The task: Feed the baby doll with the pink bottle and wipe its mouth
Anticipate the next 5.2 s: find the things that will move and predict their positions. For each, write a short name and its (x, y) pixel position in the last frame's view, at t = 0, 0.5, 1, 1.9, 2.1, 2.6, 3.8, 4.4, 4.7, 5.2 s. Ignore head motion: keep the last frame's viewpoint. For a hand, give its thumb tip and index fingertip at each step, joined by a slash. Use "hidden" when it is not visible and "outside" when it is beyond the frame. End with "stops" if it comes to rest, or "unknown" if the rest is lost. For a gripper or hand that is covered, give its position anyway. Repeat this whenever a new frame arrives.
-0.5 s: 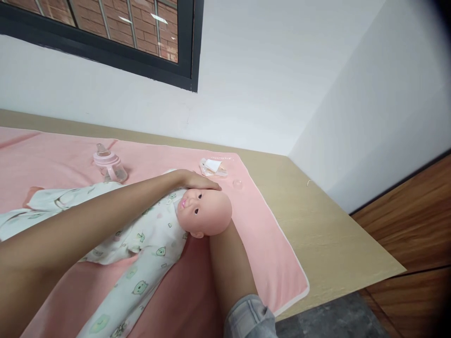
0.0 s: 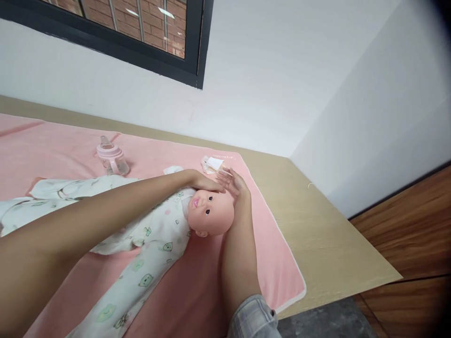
baby doll in white pajamas: (148, 223) (132, 224) stops
white wipe: (215, 163) (215, 163) (215, 163) (209, 166) (184, 172) (174, 176) (186, 203) (190, 210) (189, 207) (191, 202)
left hand: (227, 195)/(224, 205) (222, 174)/(218, 185) (184, 163)/(194, 170) (172, 174)/(184, 159) (170, 175)/(181, 158) (167, 178)/(174, 176) (189, 202)/(181, 203) (189, 206)/(184, 209) (186, 204)/(182, 207) (189, 199)/(190, 202)

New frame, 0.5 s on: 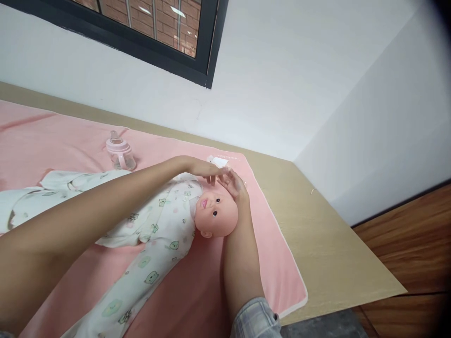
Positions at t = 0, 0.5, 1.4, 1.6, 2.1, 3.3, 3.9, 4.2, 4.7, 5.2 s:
white wipe: (220, 162) (220, 162) (217, 166) (192, 170) (182, 174) (192, 202) (195, 209) (194, 206) (196, 201) (201, 197)
left hand: (229, 174)/(222, 185) (193, 162)/(201, 169) (180, 172)/(192, 157) (179, 173)/(190, 157) (176, 176)/(182, 174) (195, 201)/(187, 202) (195, 205)/(190, 208) (192, 203)/(188, 206) (195, 197)/(196, 201) (197, 194)/(202, 196)

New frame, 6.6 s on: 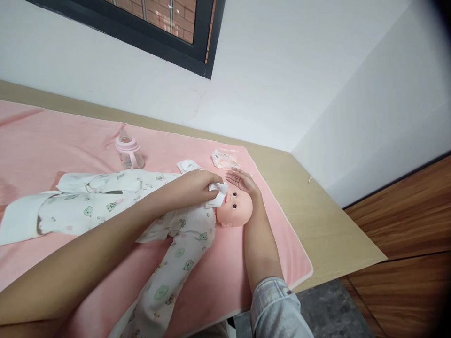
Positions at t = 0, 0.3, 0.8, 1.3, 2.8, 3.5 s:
white wipe: (218, 194) (219, 200) (217, 200) (216, 194) (224, 191) (196, 154)
left hand: (213, 193)/(212, 197) (214, 200)/(211, 202) (215, 198)/(212, 201) (215, 192)/(217, 196) (221, 189)/(225, 194) (200, 158)/(203, 158)
right hand: (234, 173)/(233, 169) (234, 173)/(233, 169) (234, 173)/(233, 169) (234, 172)/(233, 169) (234, 172)/(233, 169) (248, 150)/(243, 151)

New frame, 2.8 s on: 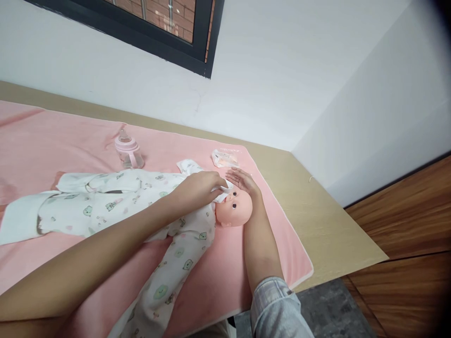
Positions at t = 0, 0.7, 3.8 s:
pink baby bottle: (129, 151) (129, 151) (152, 139)
white wipe: (223, 191) (195, 154) (228, 157)
left hand: (221, 189)/(225, 193) (199, 157)/(202, 158) (159, 145)/(156, 125)
right hand: (234, 171)/(233, 169) (248, 149)/(242, 150) unknown

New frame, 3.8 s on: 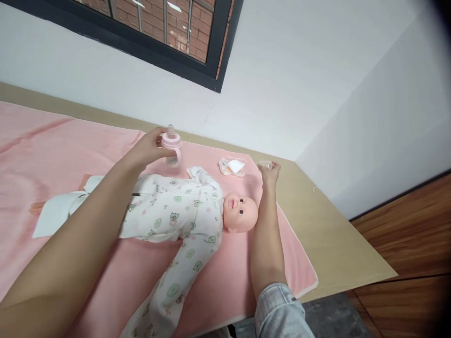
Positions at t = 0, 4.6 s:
pink baby bottle: (172, 148) (254, 180)

